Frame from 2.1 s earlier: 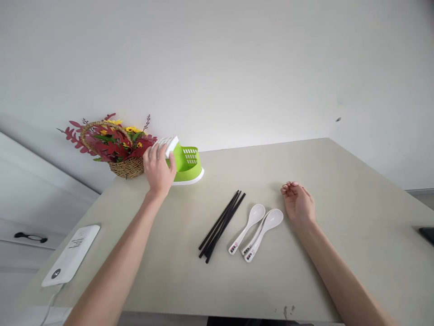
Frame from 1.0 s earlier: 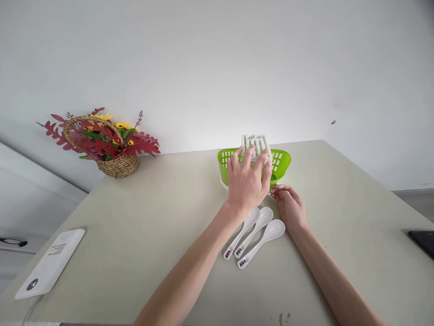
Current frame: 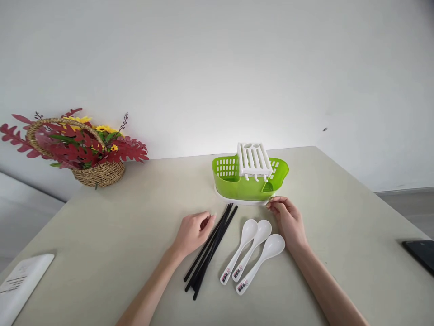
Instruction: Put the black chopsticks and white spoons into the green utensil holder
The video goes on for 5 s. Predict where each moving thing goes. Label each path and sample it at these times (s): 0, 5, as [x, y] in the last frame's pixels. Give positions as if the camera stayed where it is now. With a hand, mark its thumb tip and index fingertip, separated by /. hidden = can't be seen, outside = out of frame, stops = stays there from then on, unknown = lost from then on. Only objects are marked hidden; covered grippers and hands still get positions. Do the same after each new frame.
left hand: [214, 217]/[203, 230] [213, 240]/[206, 248]
right hand: [273, 203]/[273, 202] [290, 268]/[287, 272]

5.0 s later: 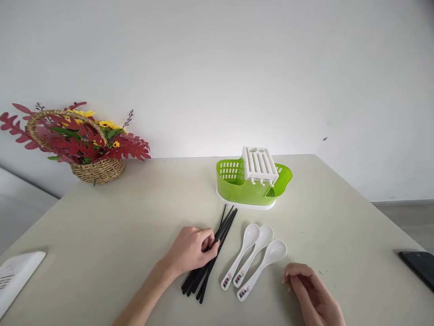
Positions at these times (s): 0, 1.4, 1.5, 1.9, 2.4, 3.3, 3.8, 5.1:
pair of black chopsticks: [207, 252] [215, 269] [215, 268] [218, 275] [228, 223] [227, 185] [231, 186] [250, 145]
left hand: [215, 243]/[208, 251] [230, 257]/[213, 263] [227, 262]/[210, 263] [224, 272]/[216, 277] [207, 232]/[226, 241] [195, 215]/[205, 213] [196, 218]/[204, 214] [196, 209]/[202, 210]

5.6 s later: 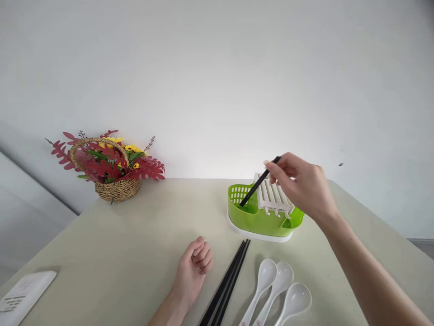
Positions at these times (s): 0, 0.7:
pair of black chopsticks: [260, 182] [249, 185]
right hand: [267, 165]/[275, 178] [250, 160]/[256, 160]

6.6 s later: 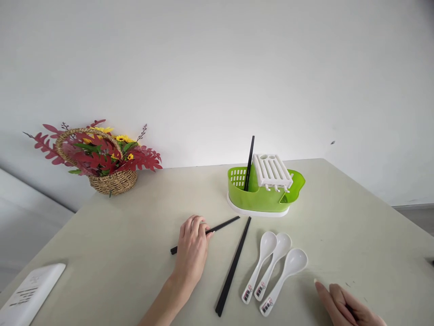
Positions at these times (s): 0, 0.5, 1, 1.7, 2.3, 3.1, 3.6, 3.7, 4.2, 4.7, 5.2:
pair of black chopsticks: [205, 234] [208, 235] [233, 238] [227, 255] [219, 253] [207, 226] [234, 170] [234, 172] [238, 173] [232, 174] [232, 174]
left hand: [208, 231]/[210, 234] [212, 231]/[210, 238] [227, 239]/[225, 245] [227, 247]/[221, 255] [228, 247]/[236, 249] [197, 220]/[207, 219] [184, 219]/[202, 225] [187, 219]/[203, 225] [187, 217]/[200, 222] [201, 219]/[206, 230] [216, 230]/[216, 248]

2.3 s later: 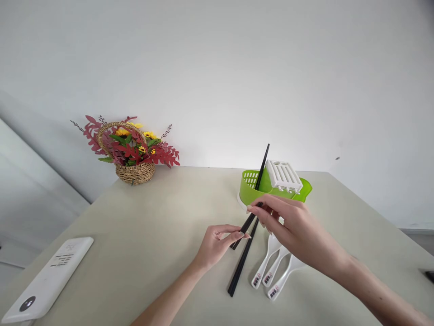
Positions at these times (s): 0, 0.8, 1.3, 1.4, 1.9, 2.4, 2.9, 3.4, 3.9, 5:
pair of black chopsticks: [247, 225] [254, 190] [257, 165] [255, 167] [256, 170] [257, 167] stops
pair of black chopsticks: [243, 257] [243, 257] [243, 257] [243, 257] [243, 257] [243, 257] [243, 257] [243, 257] [242, 263] [239, 228]
left hand: [244, 232]/[250, 236] [216, 208]/[222, 211] [204, 207]/[217, 215] [206, 207]/[218, 215] [206, 206]/[214, 213] [217, 209]/[220, 220] [231, 220]/[229, 236] [234, 221]/[230, 237] [235, 223]/[231, 239] [240, 227]/[241, 245]
right hand: [253, 207]/[252, 218] [283, 165]/[289, 176] [269, 140]/[275, 148] [261, 145]/[269, 153] [261, 150]/[266, 156] [254, 165]/[253, 162] [280, 241]/[259, 237] [267, 229]/[260, 231] [262, 227]/[257, 232] [252, 206]/[249, 207]

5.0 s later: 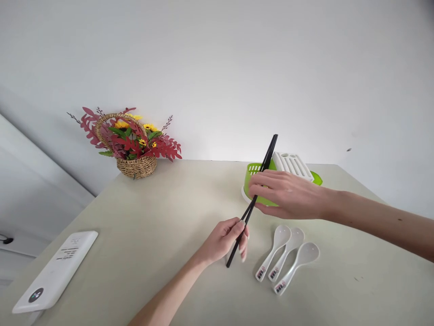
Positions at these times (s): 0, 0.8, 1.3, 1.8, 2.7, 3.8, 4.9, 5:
pair of black chopsticks: [244, 224] [250, 215] [250, 219] [252, 212] [263, 160] [262, 157] stops
left hand: [245, 222]/[247, 240] [246, 225]/[251, 245] [250, 229]/[260, 231] [250, 229]/[256, 228] [241, 219]/[239, 221] [244, 226]/[244, 229] stops
right hand: [258, 201]/[255, 201] [245, 204]/[250, 214] [250, 200]/[256, 212] [261, 189]/[269, 202] [266, 140]/[272, 149] unknown

